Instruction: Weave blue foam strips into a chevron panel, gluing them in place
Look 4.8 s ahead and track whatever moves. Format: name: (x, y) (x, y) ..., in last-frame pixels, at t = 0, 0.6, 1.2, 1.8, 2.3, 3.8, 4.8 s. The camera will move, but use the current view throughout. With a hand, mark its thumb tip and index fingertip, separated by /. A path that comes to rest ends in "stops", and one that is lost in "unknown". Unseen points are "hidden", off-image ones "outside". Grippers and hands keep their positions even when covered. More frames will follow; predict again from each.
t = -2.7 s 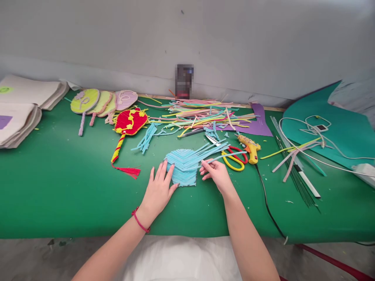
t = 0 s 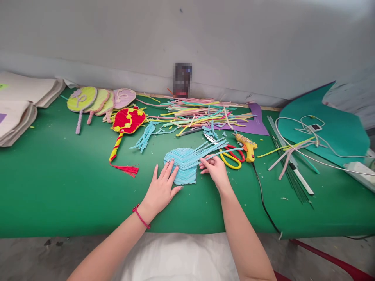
left hand: (180, 185)/(179, 168) (186, 190)/(186, 171) (187, 187)/(185, 170) (195, 183)/(192, 166) (201, 182)/(195, 165) (196, 180)/(192, 163) (168, 153)/(165, 150)
right hand: (200, 159)/(203, 160) (197, 158)/(202, 163) (197, 158)/(201, 163) (196, 158)/(201, 162) (197, 158)/(200, 162) (196, 158)/(196, 161) (197, 147)/(196, 150)

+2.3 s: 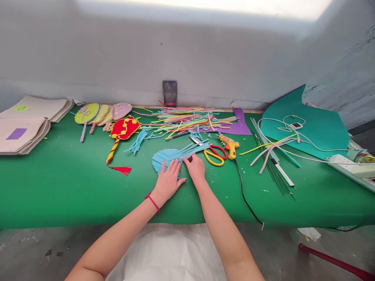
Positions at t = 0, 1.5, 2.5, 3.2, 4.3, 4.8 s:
light blue chevron panel: (168, 160) (168, 161) (169, 163) (170, 157) (172, 149) (170, 148)
left hand: (186, 178)/(182, 164) (181, 176)/(178, 161) (157, 155)/(155, 152) (164, 145)/(160, 146) (168, 147)/(171, 144) (167, 146)/(169, 144)
right hand: (183, 158)/(187, 161) (183, 158)/(183, 160) (180, 147)/(180, 150) (191, 140)/(190, 144) (185, 143)/(187, 149) (181, 148)/(182, 151)

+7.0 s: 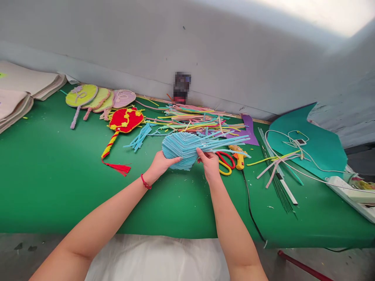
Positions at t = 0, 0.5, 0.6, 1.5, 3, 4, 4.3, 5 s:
light blue chevron panel: (182, 149) (181, 151) (181, 151) (183, 152) (183, 153) (177, 150) (175, 154) (174, 155)
left hand: (184, 158)/(179, 149) (184, 158)/(180, 148) (183, 156)/(180, 149) (171, 145)/(173, 147) (178, 150)/(179, 150) (172, 147)/(171, 143) (171, 148)/(169, 148) (170, 151)/(167, 138)
right hand: (197, 149)/(197, 152) (191, 153)/(192, 149) (192, 152)/(193, 148) (192, 151)/(194, 147) (195, 148)/(193, 150) (208, 145)/(206, 145) (215, 144)/(218, 143) (216, 148)/(226, 139)

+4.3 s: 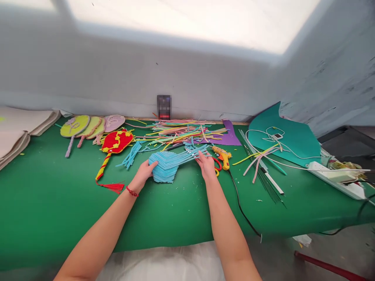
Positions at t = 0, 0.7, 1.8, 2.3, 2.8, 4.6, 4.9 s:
long light blue strip: hidden hidden hidden hidden hidden (83, 81) (176, 166)
left hand: (161, 161)/(159, 161) (160, 164)/(156, 152) (155, 130)/(152, 131) (152, 127)/(149, 127) (136, 119)/(134, 119) (29, 91)/(31, 89) (134, 143)/(136, 144)
right hand: (199, 151)/(203, 149) (201, 154)/(208, 145) (167, 173)/(166, 163) unknown

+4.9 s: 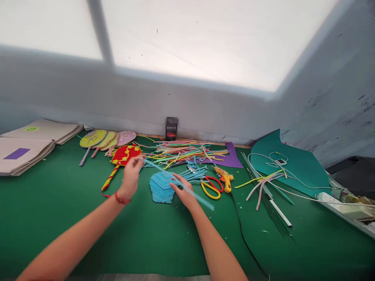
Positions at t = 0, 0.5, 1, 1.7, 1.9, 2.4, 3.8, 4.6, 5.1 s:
long light blue strip: (179, 183) (203, 201) (194, 172) (186, 175) (186, 179) (194, 178) (186, 197) stops
left hand: (143, 158)/(145, 158) (163, 185)/(165, 183) (164, 187)/(167, 190) (160, 185)/(165, 186) (161, 186)/(165, 187) (155, 178)/(154, 173) (164, 185)/(166, 181) (160, 178)/(162, 176) (153, 177)/(158, 174)
right hand: (171, 183)/(172, 174) (171, 182)/(170, 186) (174, 180)/(173, 182) (174, 184)/(173, 178) (174, 186)/(172, 187) (193, 177)/(192, 174) (170, 188)/(169, 192) (173, 191)/(173, 194) (173, 192)/(173, 195)

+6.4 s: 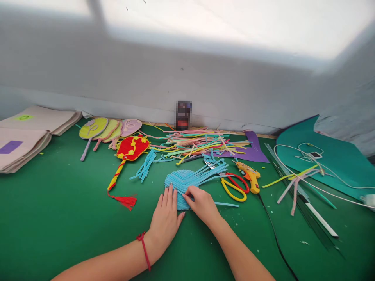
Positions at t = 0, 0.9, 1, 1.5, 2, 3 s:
long light blue strip: (202, 201) (206, 198) (206, 198) (206, 198) (206, 197) (202, 185)
left hand: (180, 210)/(176, 192) (180, 212)/(183, 192) (180, 211)/(182, 192) (181, 212)/(180, 190) (183, 211)/(180, 191) (182, 211)/(184, 192)
right hand: (185, 195)/(186, 198) (192, 194)/(188, 194) (191, 195)/(187, 195) (187, 195)/(185, 195) (188, 192)/(185, 195) (198, 188)/(196, 190)

